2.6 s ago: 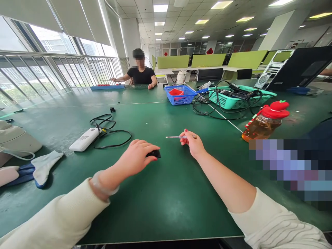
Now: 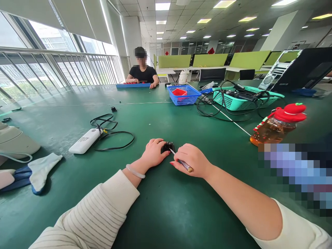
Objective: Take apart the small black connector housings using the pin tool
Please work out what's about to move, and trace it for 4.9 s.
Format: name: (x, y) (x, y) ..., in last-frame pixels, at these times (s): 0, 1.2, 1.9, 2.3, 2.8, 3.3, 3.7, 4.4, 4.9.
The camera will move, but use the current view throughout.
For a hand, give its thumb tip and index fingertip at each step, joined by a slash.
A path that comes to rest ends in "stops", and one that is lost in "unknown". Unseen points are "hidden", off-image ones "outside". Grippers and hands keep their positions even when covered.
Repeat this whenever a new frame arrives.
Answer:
slim silver pin tool: (181, 161) (191, 143) (191, 144) (186, 139) stops
right hand: (172, 161)/(178, 163) (189, 132)/(191, 143) (187, 136)/(190, 145) (185, 137)/(188, 138) (192, 132)/(191, 136) (188, 134)/(191, 134) (194, 132)/(196, 123) (193, 131)/(195, 128) (193, 130)/(196, 134)

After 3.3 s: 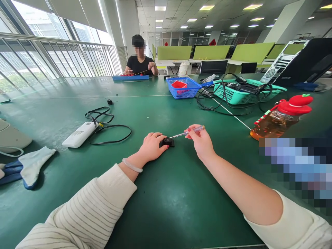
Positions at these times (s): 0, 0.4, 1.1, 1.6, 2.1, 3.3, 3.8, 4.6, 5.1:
slim silver pin tool: (188, 133) (187, 133) (187, 133) (187, 133) (187, 133) (188, 137) (187, 139) (189, 139) (188, 145)
right hand: (187, 127)/(190, 127) (193, 125)/(196, 116) (193, 124)/(194, 121) (192, 123)/(195, 127) (192, 122)/(195, 128) (189, 130)/(190, 134) (189, 132)/(186, 142) (189, 133)/(188, 140) (184, 143)/(186, 149)

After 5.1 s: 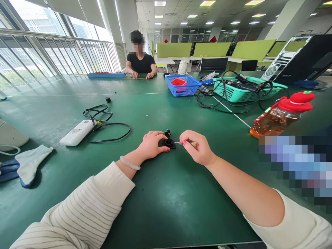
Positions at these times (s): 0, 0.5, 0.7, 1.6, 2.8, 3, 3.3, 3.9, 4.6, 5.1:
slim silver pin tool: (187, 143) (187, 144) (186, 147) (180, 148) (183, 134) (183, 134) (183, 136) (189, 134) stops
small black connector housing: (168, 143) (168, 144) (168, 143) (167, 143) (168, 144) (168, 144) (166, 143) (167, 144) (161, 155) (150, 154)
left hand: (169, 149)/(167, 140) (168, 149)/(166, 141) (169, 150)/(166, 141) (169, 149)/(166, 141) (161, 136)/(159, 135) (160, 137)/(159, 137) (170, 145)/(169, 139) (173, 150)/(172, 137) (166, 164)/(167, 159) (132, 169)/(133, 148)
right hand: (183, 141)/(185, 147) (185, 141)/(185, 149) (182, 143)/(183, 151) (178, 147)/(178, 153) (184, 130)/(181, 133) (182, 132)/(179, 135) (182, 133)/(179, 137) (195, 126)/(191, 131) stops

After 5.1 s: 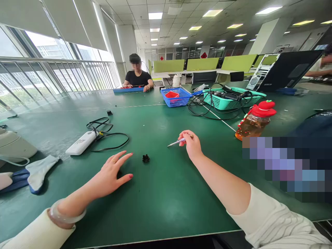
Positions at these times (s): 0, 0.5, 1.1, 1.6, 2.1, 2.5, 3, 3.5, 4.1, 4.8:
small black connector housing: (146, 159) (134, 162) (86, 173) (77, 174) (75, 180) (75, 179) (74, 180) (74, 179) (76, 180) (75, 183)
left hand: (131, 173)/(132, 154) (138, 162)/(140, 156) (91, 170)/(96, 164) (85, 168)/(87, 163) (61, 170)/(68, 163) (70, 169)/(71, 164) (64, 171)/(66, 166) (69, 174)/(69, 166) (73, 173)/(73, 170) (69, 176)/(73, 174)

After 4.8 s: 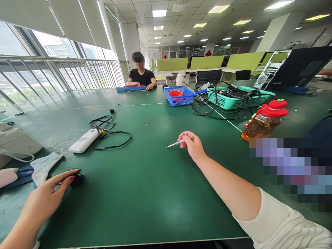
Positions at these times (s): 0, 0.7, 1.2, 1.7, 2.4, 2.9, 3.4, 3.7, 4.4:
small black connector housing: (77, 181) (77, 180) (77, 180) (77, 180) (75, 182) (73, 183) (72, 185) (72, 186) (121, 169)

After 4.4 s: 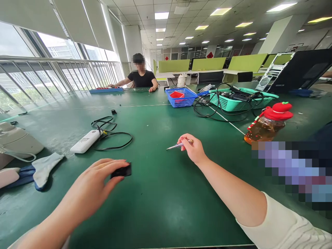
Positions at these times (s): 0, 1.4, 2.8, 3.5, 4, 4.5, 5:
slim silver pin tool: (179, 145) (175, 152) (174, 153) (171, 157) (171, 164) stops
small black connector housing: (122, 171) (162, 147) stops
left hand: (121, 173)/(126, 164) (163, 149)/(167, 142) stops
right hand: (180, 138)/(179, 143) (172, 152)/(171, 156) (168, 152)/(170, 156) (165, 161)/(171, 162) (164, 164)/(169, 166) stops

